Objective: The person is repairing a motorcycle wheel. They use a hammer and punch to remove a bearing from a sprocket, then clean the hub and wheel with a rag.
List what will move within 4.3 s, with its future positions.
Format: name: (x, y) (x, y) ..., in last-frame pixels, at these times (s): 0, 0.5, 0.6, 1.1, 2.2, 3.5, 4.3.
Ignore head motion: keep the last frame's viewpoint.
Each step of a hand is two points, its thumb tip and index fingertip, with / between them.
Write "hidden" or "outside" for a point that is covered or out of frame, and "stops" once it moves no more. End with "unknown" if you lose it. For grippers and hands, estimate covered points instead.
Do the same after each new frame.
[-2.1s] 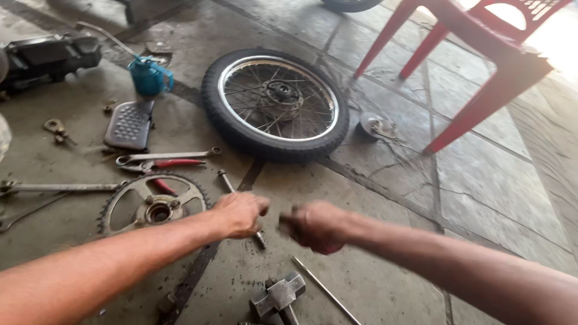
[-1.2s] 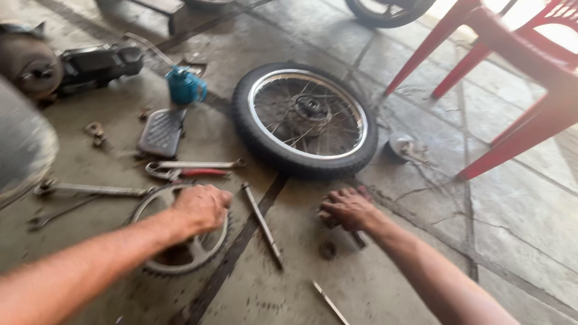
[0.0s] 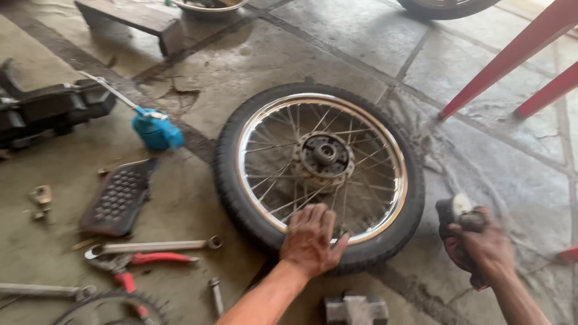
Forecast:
round silver drum brake panel: (464, 215) (297, 245) (288, 240) (277, 257) (207, 227) (241, 236) (232, 257)
dirty red and beige rag: (459, 246) (337, 277) (321, 273) (298, 227) (241, 229) (283, 213) (266, 235)
left hand: (341, 235)/(328, 217) (256, 144)/(254, 149) (251, 155)/(247, 158) (279, 244)/(276, 199) (228, 205)/(243, 217) (206, 224)/(230, 216) (220, 221)/(231, 237)
right hand: (449, 231)/(467, 218) (296, 269)/(290, 256) (285, 262)/(275, 243) (287, 246)/(273, 229) (249, 253)/(255, 226) (301, 207)/(295, 203) (256, 229)/(269, 222)

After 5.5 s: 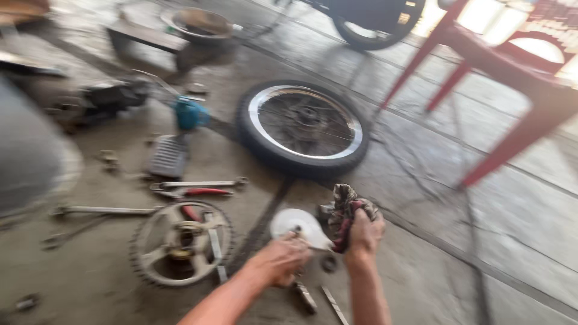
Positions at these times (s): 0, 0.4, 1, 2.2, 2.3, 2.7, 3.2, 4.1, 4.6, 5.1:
round silver drum brake panel: (296, 231) (263, 244) (263, 244) (263, 244) (263, 244) (263, 244) (263, 244) (255, 256) (263, 252) (267, 253)
dirty red and beige rag: (347, 215) (277, 203) (151, 218) outside outside (90, 297) (276, 200) (295, 200) (291, 190) (291, 190)
small strip of sandpaper: hidden hidden hidden hidden outside outside (243, 213) (321, 182) (295, 235) (298, 233)
left hand: (294, 271)/(306, 249) (288, 241)/(268, 207) (151, 266)/(150, 242) outside outside (54, 307)/(57, 292) (232, 206)/(229, 197) (264, 225)/(257, 245) (269, 231)/(272, 228) (267, 234)/(272, 223)
right hand: (354, 206)/(354, 204) (284, 204)/(277, 201) unknown

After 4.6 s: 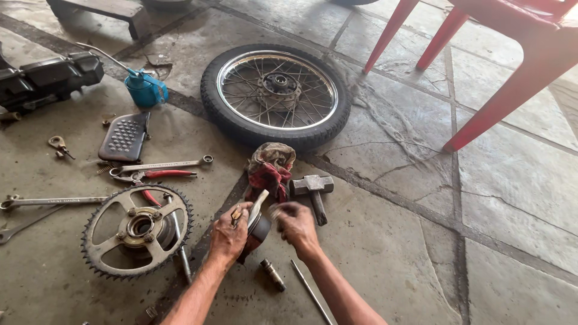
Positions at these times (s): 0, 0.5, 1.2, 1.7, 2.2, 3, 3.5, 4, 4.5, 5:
round silver drum brake panel: (252, 227) (255, 228) (261, 226) (259, 222) (260, 216) (262, 212) (264, 209) (259, 219) stops
left hand: (245, 210)/(250, 207) (242, 213)/(249, 202) (246, 211)/(249, 207) (250, 208)/(249, 209) (251, 205)/(251, 207) (253, 202)/(253, 204) (256, 198)/(254, 203) (252, 205)/(249, 207) stops

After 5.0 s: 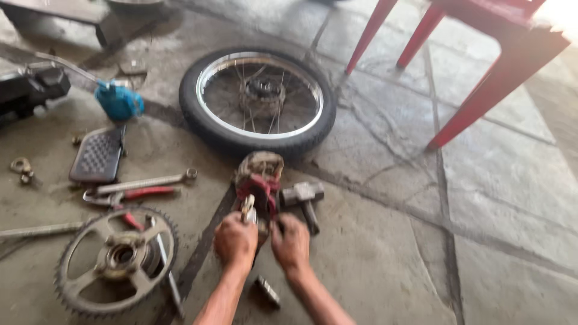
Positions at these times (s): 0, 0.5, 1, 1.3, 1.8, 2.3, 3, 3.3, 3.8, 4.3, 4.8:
round silver drum brake panel: (256, 227) (257, 223) (257, 214) (255, 219) (249, 228) (248, 243) (245, 229) (242, 223) (245, 230) (245, 231) (251, 224)
small strip of sandpaper: hidden hidden (268, 213) (265, 219) (260, 230) (262, 225) hidden hidden hidden hidden hidden
left hand: (251, 221)/(249, 224) (251, 222)/(248, 221) (252, 211)/(247, 213) (251, 210)/(249, 212) (240, 224)/(238, 220) (251, 246)/(238, 223) (249, 236)/(236, 214) (247, 232)/(235, 213) (247, 236)/(234, 214) stops
right hand: (275, 228)/(277, 225) (274, 227)/(275, 225) (272, 225)/(274, 223) (269, 218)/(271, 218) (270, 230)/(271, 230) (267, 231)/(264, 222) (262, 214)/(255, 206) (262, 214)/(254, 206) (262, 212)/(257, 203) (265, 216)/(258, 209) (266, 215)/(260, 208)

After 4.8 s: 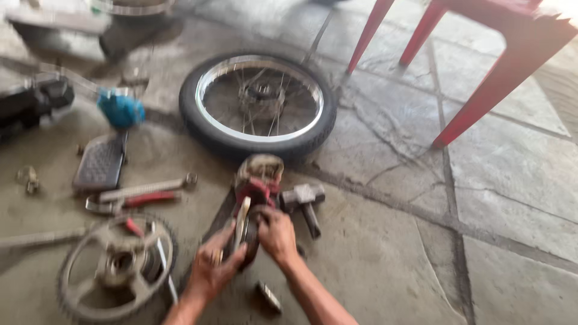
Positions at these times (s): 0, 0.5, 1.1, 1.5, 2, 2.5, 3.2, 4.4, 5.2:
round silver drum brake panel: (245, 235) (250, 242) (244, 222) (246, 233) (245, 234) (246, 239) (245, 238) (240, 267) (237, 262)
small strip of sandpaper: hidden hidden hidden hidden (286, 233) (268, 234) (260, 236) (258, 237) hidden
left hand: (242, 250)/(231, 224) (248, 253)/(239, 228) (250, 234)/(237, 217) (252, 231)/(239, 215) (251, 236)/(236, 222) (250, 235)/(238, 214) (248, 236)/(238, 217) (239, 291)/(224, 253) (241, 277)/(222, 245)
right hand: (260, 225)/(254, 217) (263, 225)/(260, 217) (263, 220)/(260, 211) (265, 220)/(261, 210) (284, 242)/(280, 229) (270, 242)/(269, 235) (265, 231)/(265, 221) (261, 245)/(262, 234) (252, 234)/(251, 222)

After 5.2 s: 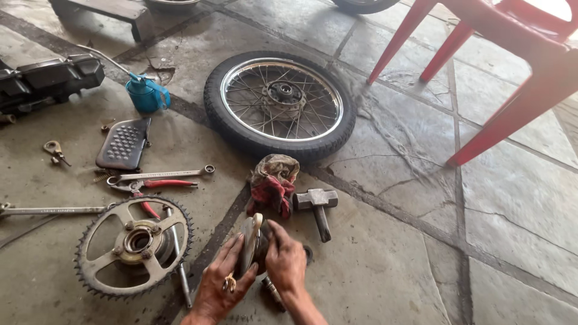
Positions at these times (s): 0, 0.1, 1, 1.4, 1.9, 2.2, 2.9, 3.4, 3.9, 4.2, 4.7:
round silver drum brake panel: (254, 247) (256, 239) (254, 235) (254, 234) (253, 225) (254, 228) (251, 239) (251, 242) (249, 244) stops
small strip of sandpaper: hidden hidden hidden hidden hidden hidden (324, 266) (275, 231) (275, 235) (278, 248) hidden
left hand: (256, 261)/(239, 230) (255, 261)/(239, 230) (257, 251)/(241, 227) (259, 243)/(242, 220) (259, 241)/(246, 220) (258, 240)/(247, 222) (259, 255)/(266, 236) (230, 193)/(230, 220) (258, 278)/(243, 224) (266, 263)/(243, 226) (259, 266)/(244, 226)
right hand: (270, 222)/(269, 211) (271, 224)/(269, 214) (272, 225)/(269, 212) (276, 226)/(274, 212) (275, 225)/(273, 212) (276, 225)/(275, 214) (329, 267)/(328, 257) (284, 235)/(276, 238) (277, 236)/(273, 238) (280, 252)/(282, 241) (275, 238)/(276, 229)

